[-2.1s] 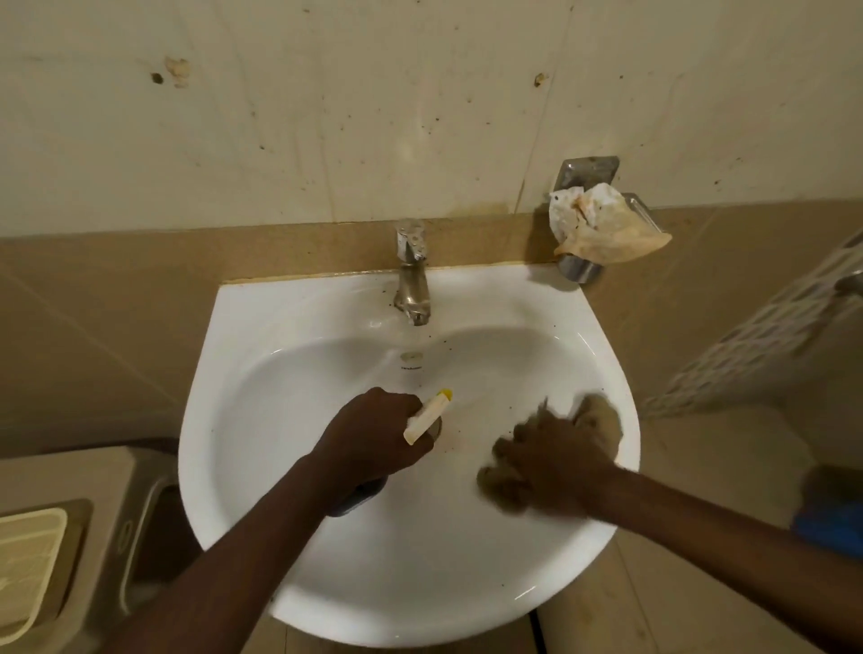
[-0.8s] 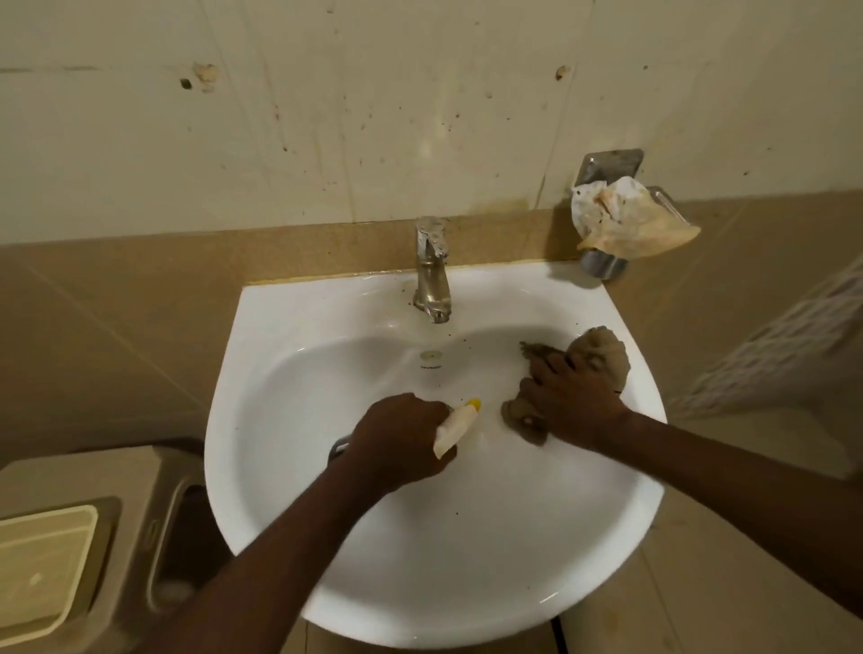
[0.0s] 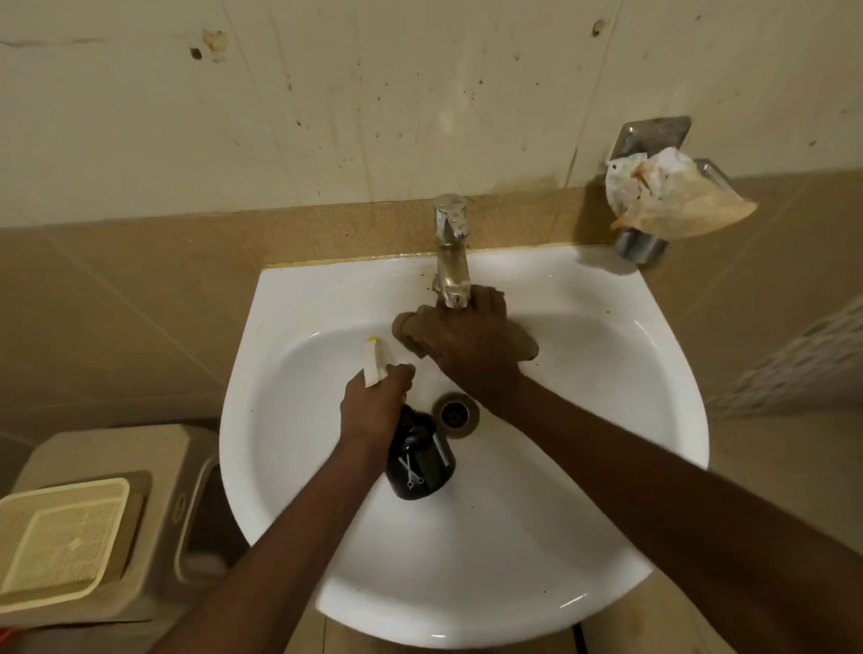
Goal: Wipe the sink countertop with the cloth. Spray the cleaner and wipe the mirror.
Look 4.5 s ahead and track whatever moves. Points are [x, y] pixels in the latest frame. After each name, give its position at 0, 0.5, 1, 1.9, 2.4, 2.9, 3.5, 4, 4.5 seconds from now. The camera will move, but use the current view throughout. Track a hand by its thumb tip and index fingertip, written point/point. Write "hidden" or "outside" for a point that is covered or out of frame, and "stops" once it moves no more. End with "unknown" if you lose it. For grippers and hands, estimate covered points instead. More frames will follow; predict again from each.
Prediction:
black spray bottle with white and yellow nozzle: [410, 434] [407, 468] [354, 464] [327, 473] [343, 484] [314, 487] [293, 448] hidden hidden
beige cloth with red trim: [465, 336] [562, 375] [470, 440] [573, 434] [452, 479] [473, 459] [565, 224] hidden hidden
left hand: [414, 364]/[412, 378] [436, 393]/[428, 418] [381, 390]/[369, 411] [372, 387]/[355, 396] [383, 396]/[370, 409] [376, 377]/[356, 393] unknown
right hand: [427, 319]/[442, 316] [514, 373]/[525, 368] [424, 479]/[418, 450] [548, 478]/[536, 446] [384, 508]/[412, 479] [472, 476]/[474, 453] [450, 235]/[527, 170] unknown

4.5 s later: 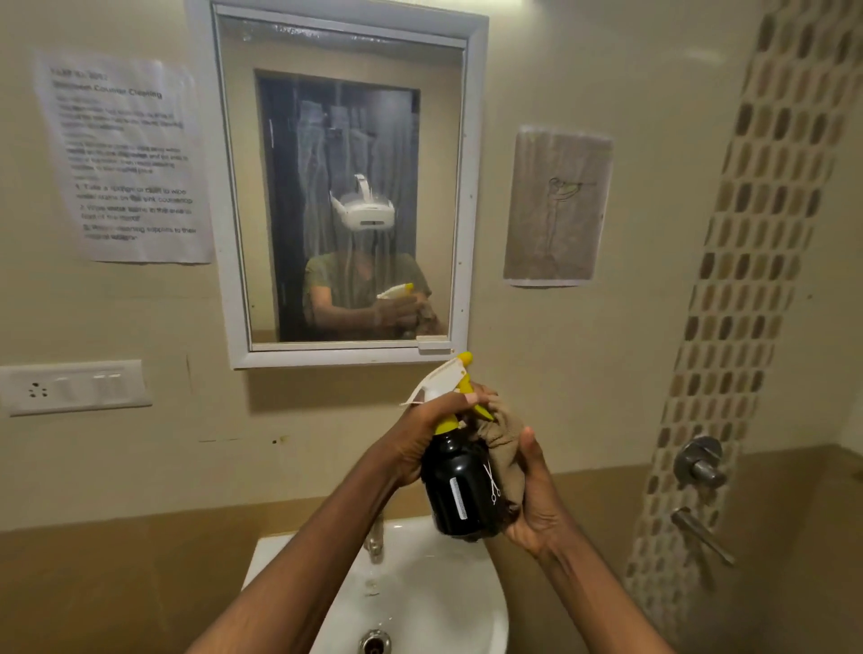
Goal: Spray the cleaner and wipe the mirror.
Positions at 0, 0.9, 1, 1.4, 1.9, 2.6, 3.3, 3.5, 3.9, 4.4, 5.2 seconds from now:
black spray bottle with white and yellow nozzle: [458, 461] [484, 272] [489, 248] [493, 146] [473, 135] [475, 148] [455, 158] [450, 166] [450, 189] [440, 212] [453, 225]
beige cloth with red trim: [504, 458] [562, 232] [560, 199] [554, 78] [522, 33] [531, 48] [479, 17] [473, 44] [478, 16] [476, 135] [481, 44]
left hand: [477, 400]/[490, 396] [519, 220]/[511, 231] [524, 195]/[515, 205] [523, 83]/[517, 98] [499, 80]/[494, 91] [491, 97]/[491, 107] [481, 104]/[473, 115] [476, 112]/[470, 125] [478, 136]/[473, 146] [465, 162]/[461, 170] [483, 175]/[477, 180]
right hand: [507, 422]/[458, 409] [545, 226]/[567, 213] [541, 194]/[564, 184] [530, 83]/[562, 54] [502, 53]/[530, 8] [513, 71]/[540, 33] [465, 42]/outside [466, 70]/[477, 26] [472, 47]/[479, 11] [471, 163]/[470, 117] [470, 73]/[483, 39]

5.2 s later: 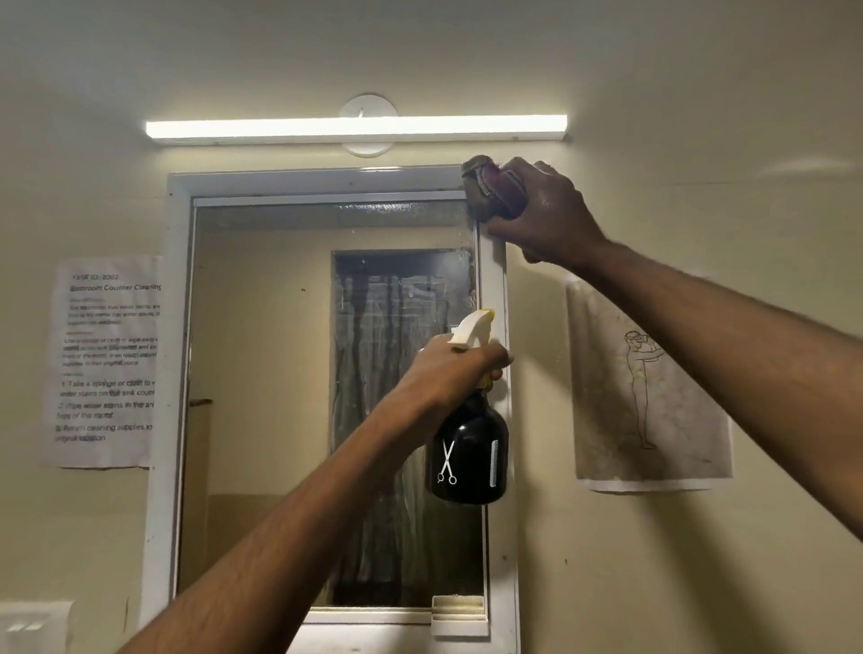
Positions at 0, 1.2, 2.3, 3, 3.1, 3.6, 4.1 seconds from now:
black spray bottle with white and yellow nozzle: [468, 426] [478, 495] [486, 559] outside outside [483, 633] outside
beige cloth with red trim: [494, 191] [497, 270] [493, 258] [515, 490] [507, 465] [495, 305] [510, 493]
left hand: [508, 350]/[500, 357] [513, 408]/[504, 423] [514, 463]/[520, 477] [516, 549]/[509, 550] [508, 555]/[505, 565] [511, 528]/[509, 550] [520, 586]/[510, 600]
right hand: [483, 224]/[496, 186] [491, 301]/[495, 257] [484, 285]/[496, 242] [505, 534]/[502, 472] [503, 501]/[501, 444] [486, 332]/[499, 284] [502, 526]/[508, 468]

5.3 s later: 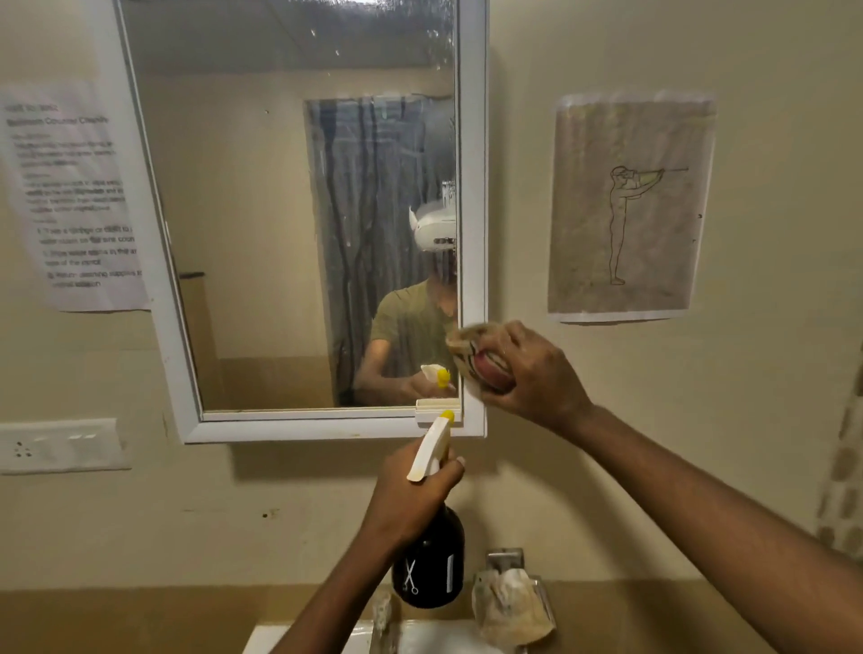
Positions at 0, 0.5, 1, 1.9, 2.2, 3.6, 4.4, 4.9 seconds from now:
black spray bottle with white and yellow nozzle: [430, 531] [423, 552] [368, 569] [327, 583] [281, 586] [211, 571] [96, 552] [89, 521]
beige cloth with red trim: [483, 361] [484, 410] [479, 433] [410, 428] [407, 424] [361, 421] [282, 432] [282, 440]
left hand: [460, 461]/[449, 474] [455, 485]/[448, 498] [400, 494]/[396, 505] [358, 506]/[355, 512] [310, 507]/[309, 518] [224, 495]/[223, 515] [148, 478]/[148, 479] [139, 447]/[133, 456]
right hand: [473, 381]/[479, 340] [491, 443]/[481, 395] [466, 437]/[465, 424] [380, 435]/[379, 430] [382, 434]/[384, 430] [342, 429]/[336, 426] [254, 443]/[261, 432] [257, 448]/[263, 435]

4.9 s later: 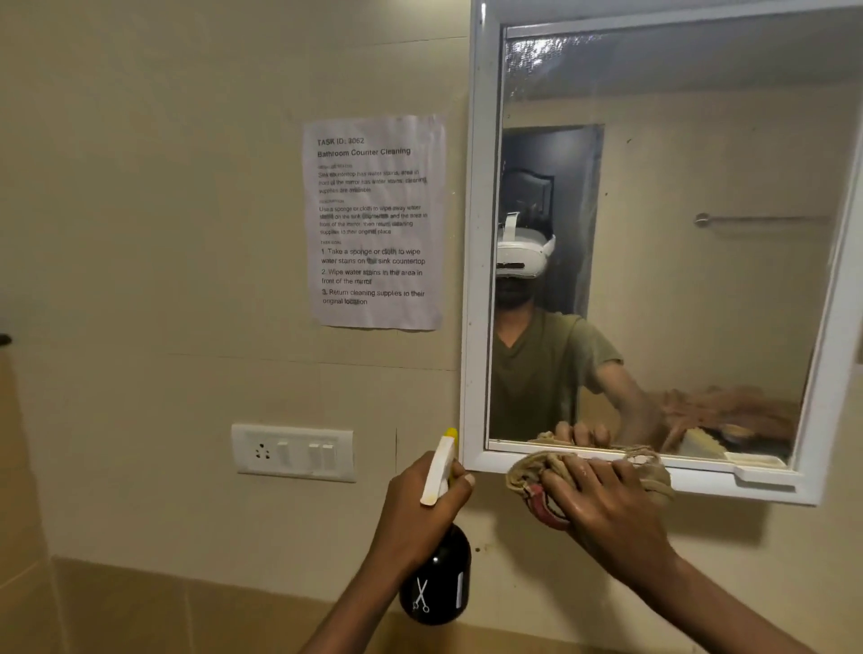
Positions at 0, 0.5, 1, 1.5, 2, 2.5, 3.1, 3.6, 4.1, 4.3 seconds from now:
black spray bottle with white and yellow nozzle: [437, 547] [383, 511] [429, 450] [428, 405] [415, 304] [393, 297] [418, 231] [417, 151] [438, 170] [436, 167]
beige cloth with red trim: [577, 480] [521, 311] [517, 442] [513, 383] [499, 291] [503, 246] [511, 201] [502, 22] [503, 2] outside
left hand: [469, 474]/[464, 483] [417, 433]/[411, 444] [462, 372]/[460, 387] [460, 325]/[454, 341] [462, 219]/[460, 226] [431, 201]/[428, 211] [459, 141]/[455, 167] [453, 35]/[455, 59] [466, 78]/[467, 98] [467, 74]/[466, 93]
right hand: [547, 485]/[551, 472] [496, 313]/[505, 286] [487, 460]/[486, 439] [480, 396]/[484, 359] [457, 282]/[472, 255] [454, 248]/[470, 209] [450, 218]/[472, 179] [463, 20]/outside [456, 37]/outside [497, 4]/outside

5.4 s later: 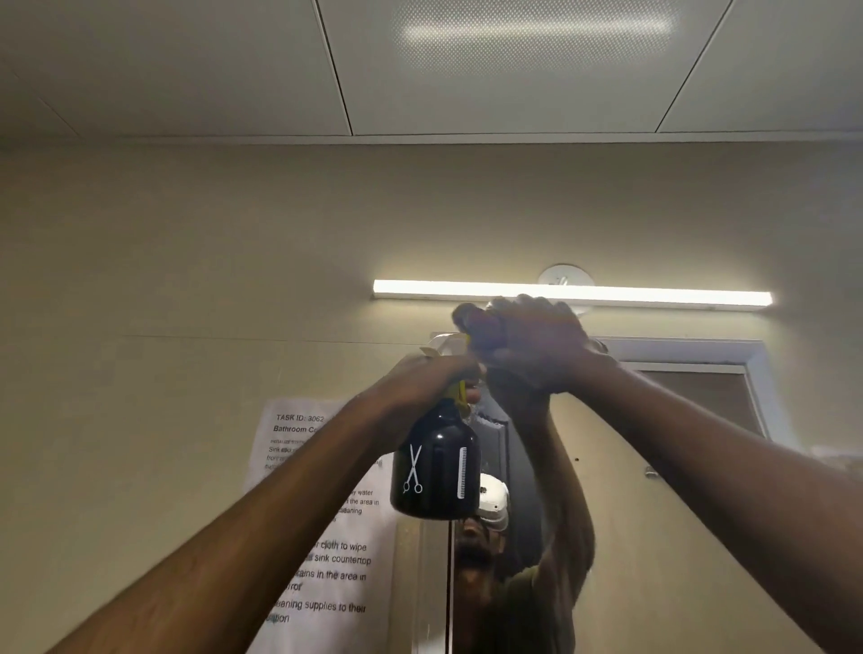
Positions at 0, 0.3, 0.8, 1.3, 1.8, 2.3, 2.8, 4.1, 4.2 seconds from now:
black spray bottle with white and yellow nozzle: [436, 440] [486, 434] [516, 440] [624, 442] [723, 435] [739, 436] [712, 488] outside outside
beige cloth with red trim: [502, 332] [598, 316] [557, 330] [751, 335] [746, 335] [766, 354] [812, 466] [790, 570] [816, 643]
left hand: [484, 371]/[482, 381] [518, 376]/[514, 381] [562, 376]/[553, 384] [668, 381]/[659, 388] [768, 378]/[779, 383] [773, 371]/[770, 384] [744, 420]/[739, 426] [743, 587]/[709, 572] outside/[739, 652]
right hand: [470, 342]/[493, 321] [560, 334]/[583, 301] [521, 347]/[543, 325] [719, 351]/[753, 332] [722, 353]/[744, 327] [750, 374]/[766, 339] [804, 484]/[798, 453] [848, 495]/[778, 506] [858, 549]/[795, 558]

